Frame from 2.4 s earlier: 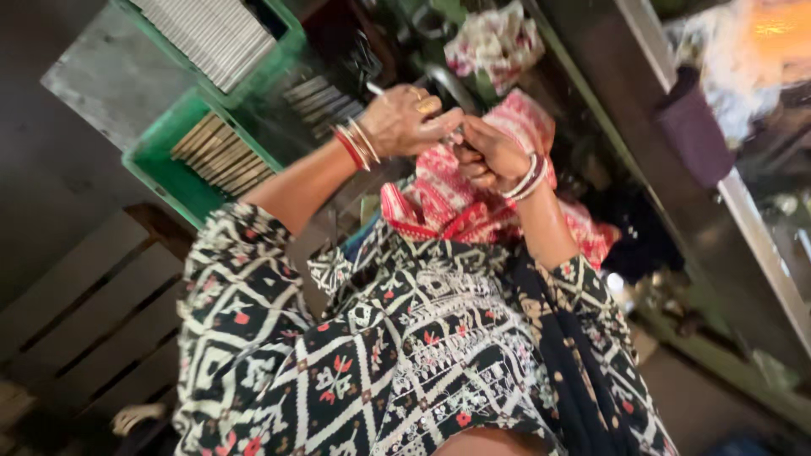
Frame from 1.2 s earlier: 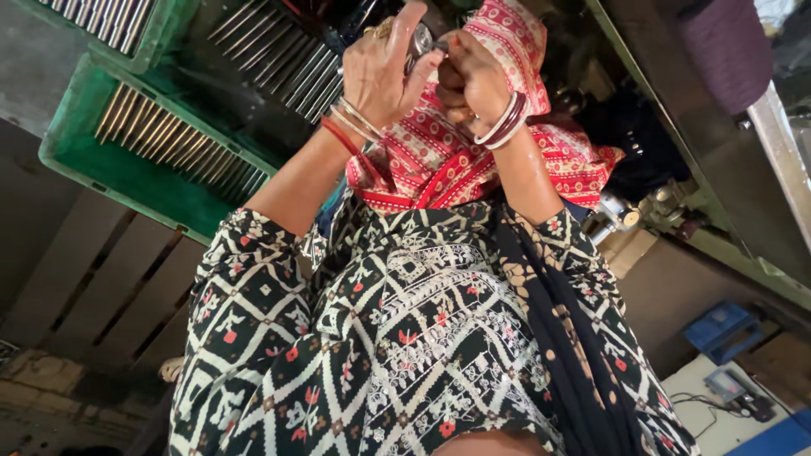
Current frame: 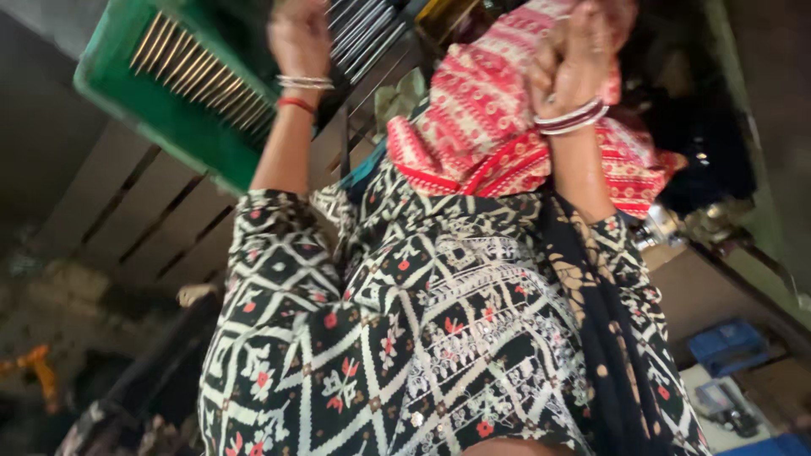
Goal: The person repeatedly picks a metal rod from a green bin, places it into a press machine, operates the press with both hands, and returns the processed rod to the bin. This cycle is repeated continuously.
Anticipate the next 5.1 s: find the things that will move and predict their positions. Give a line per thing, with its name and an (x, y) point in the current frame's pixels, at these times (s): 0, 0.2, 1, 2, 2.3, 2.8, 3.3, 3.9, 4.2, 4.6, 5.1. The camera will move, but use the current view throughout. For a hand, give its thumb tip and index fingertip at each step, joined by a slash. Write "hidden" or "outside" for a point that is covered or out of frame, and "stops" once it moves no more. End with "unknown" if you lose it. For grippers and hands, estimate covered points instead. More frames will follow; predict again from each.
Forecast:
steel rod: hidden hidden hidden (507, 17) (538, 4) (601, 62) (643, 120) (665, 134) (665, 134) (666, 134) (646, 117)
round metal clamp collar: hidden hidden hidden outside outside (562, 127) (624, 113) (641, 117) (640, 119) (643, 120) (628, 105)
small metal hex key: hidden (560, 92) hidden outside hidden hidden hidden hidden hidden hidden hidden
right hand: (581, 21)/(571, 22) outside (594, 0)/(583, 10) outside/(552, 4) outside (551, 114)/(548, 137) (614, 114)/(593, 119) (635, 124)/(619, 119) (657, 124)/(634, 120) (666, 130)/(636, 128) (649, 109)/(622, 120)

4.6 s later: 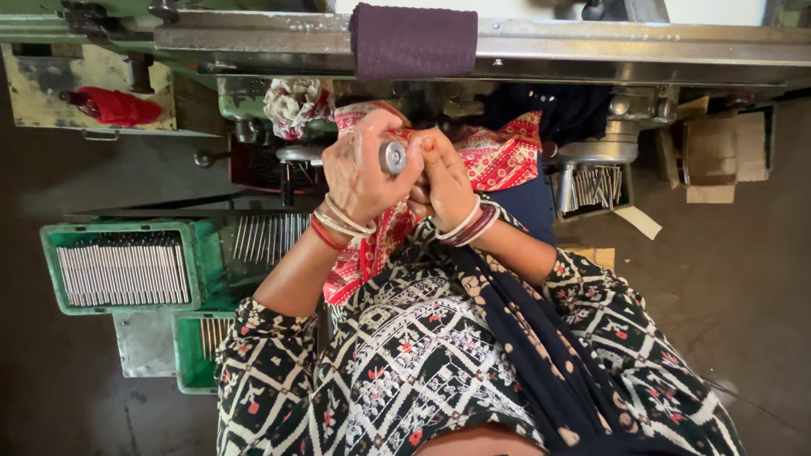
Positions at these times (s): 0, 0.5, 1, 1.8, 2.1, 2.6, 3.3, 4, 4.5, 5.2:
steel rod: (393, 157) (389, 155) (361, 184) (353, 102) outside outside outside outside outside outside
round metal clamp collar: (393, 157) (388, 156) hidden hidden hidden hidden outside outside outside outside
left hand: (417, 143)/(390, 122) (408, 139)/(387, 127) (426, 237)/(414, 232) (459, 166)/(438, 167) unknown
right hand: (427, 141)/(415, 156) (416, 140)/(410, 157) (410, 251)/(423, 255) (440, 147)/(438, 173) outside outside outside outside outside outside

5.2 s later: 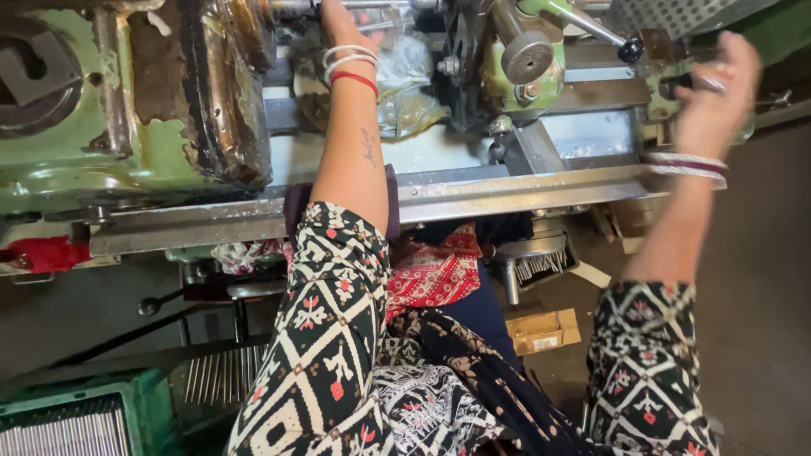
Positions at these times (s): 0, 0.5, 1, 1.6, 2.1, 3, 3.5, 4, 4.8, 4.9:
steel rod: (367, 27) (390, 25) (91, 302) (201, 358) (215, 340) (203, 365) (232, 389) (173, 422) hidden hidden
round metal clamp collar: hidden hidden (103, 283) (203, 351) (218, 327) (212, 352) (286, 263) (277, 293) stops
small metal hex key: (710, 84) (569, 174) (462, 242) (224, 323) hidden hidden hidden hidden hidden (311, 313)
left hand: outside (409, 25)/(403, 16) (89, 287)/(78, 286) (218, 339)/(193, 343) (238, 331)/(221, 329) (220, 349)/(197, 345) (248, 377)/(238, 362) (171, 402)/(161, 397) (189, 386)/(158, 375) (196, 392)/(164, 366)
right hand: (710, 81)/(723, 44) (583, 190)/(588, 172) (460, 255)/(459, 239) (228, 316)/(233, 325) (257, 310)/(256, 314) (237, 328)/(242, 334) (299, 266)/(303, 270) (297, 292)/(299, 296) stops

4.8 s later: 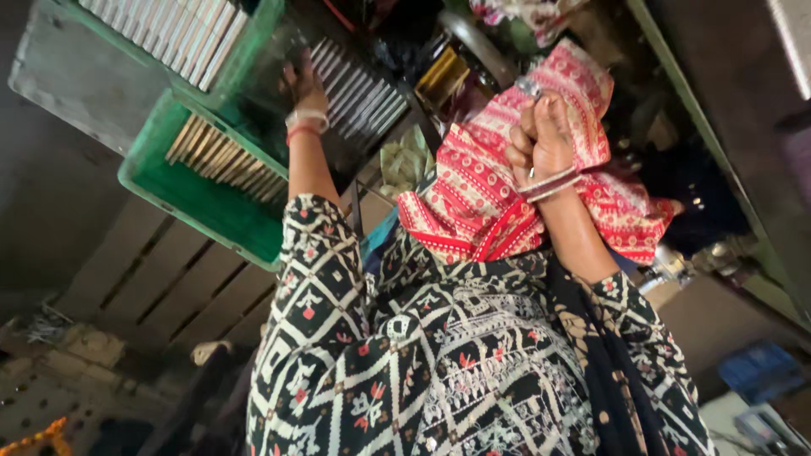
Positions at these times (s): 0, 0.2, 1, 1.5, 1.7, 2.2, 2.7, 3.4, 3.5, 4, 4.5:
steel rod: hidden hidden hidden hidden hidden (346, 53) (579, 147) (617, 212) (671, 209) outside outside
round metal clamp collar: (528, 86) (532, 89) (539, 83) (535, 74) (522, 72) (520, 59) (626, 92) (573, 228) (666, 199) outside outside
small metal hex key: hidden (538, 135) (546, 132) hidden hidden hidden (609, 76) outside outside outside hidden
left hand: (321, 56)/(306, 9) (318, 67)/(316, 6) (271, 186)/(270, 182) (306, 185)/(303, 188) (308, 171)/(305, 169) (356, 39)/(350, 16) (604, 83)/(617, 59) (604, 229)/(594, 222) (634, 237)/(643, 230) outside outside
right hand: (546, 102)/(540, 106) (549, 104)/(543, 109) (560, 97)/(553, 100) (549, 85)/(548, 101) (537, 80)/(535, 101) (528, 64)/(512, 75) (622, 88)/(611, 82) (551, 192)/(533, 216) (618, 174)/(572, 204) outside outside

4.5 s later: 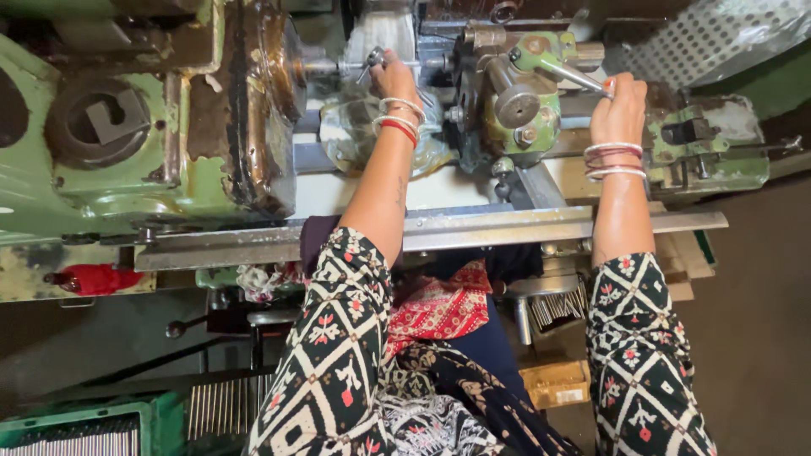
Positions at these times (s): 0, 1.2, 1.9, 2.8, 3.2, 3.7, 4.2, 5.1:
steel rod: (387, 65) (396, 100) (378, 86) (277, 125) (204, 154) (249, 341) (240, 365) hidden
steel rod: (369, 68) (396, 85) (385, 69) (383, 68) (383, 68) hidden hidden hidden
round metal clamp collar: (343, 66) hidden hidden hidden (212, 157) (241, 345) (246, 364) (294, 308)
round metal clamp collar: (376, 57) (364, 73) (348, 70) (343, 69) (343, 69) hidden hidden hidden
left hand: (380, 30)/(381, 38) (367, 44)/(385, 54) (344, 33)/(359, 33) (428, 86)/(407, 84) (232, 179)/(199, 165) (257, 337)/(235, 334) (278, 340)/(251, 332) unknown
right hand: (613, 94)/(611, 81) (616, 94)/(615, 81) (622, 88)/(620, 82) (650, 234)/(674, 225) (571, 257)/(571, 246) (286, 308)/(286, 316) (300, 315)/(304, 319) (338, 283)/(351, 291)

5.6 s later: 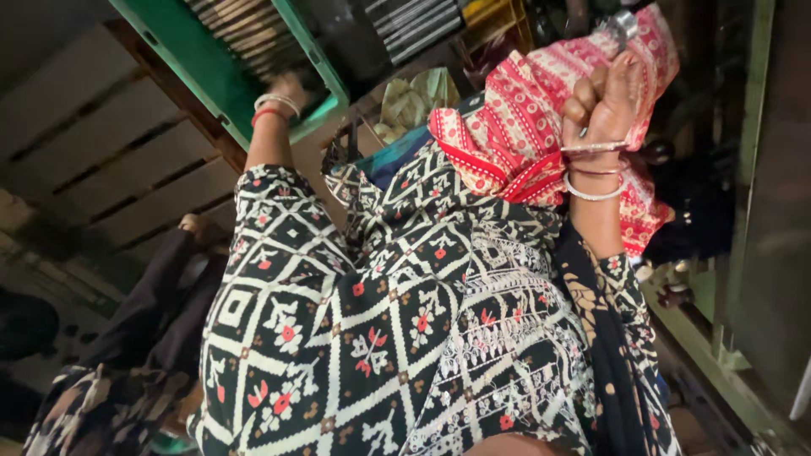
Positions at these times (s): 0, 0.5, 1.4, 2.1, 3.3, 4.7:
steel rod: hidden hidden (656, 60) (663, 136) outside outside
round metal clamp collar: (621, 25) (618, 21) (689, 49) (602, 162) outside outside
small metal hex key: (602, 89) (597, 89) hidden (616, 141) hidden hidden
right hand: (630, 58)/(621, 70) (617, 55)/(608, 85) (699, 66)/(671, 75) (635, 141)/(601, 168) (630, 173)/(620, 172) outside

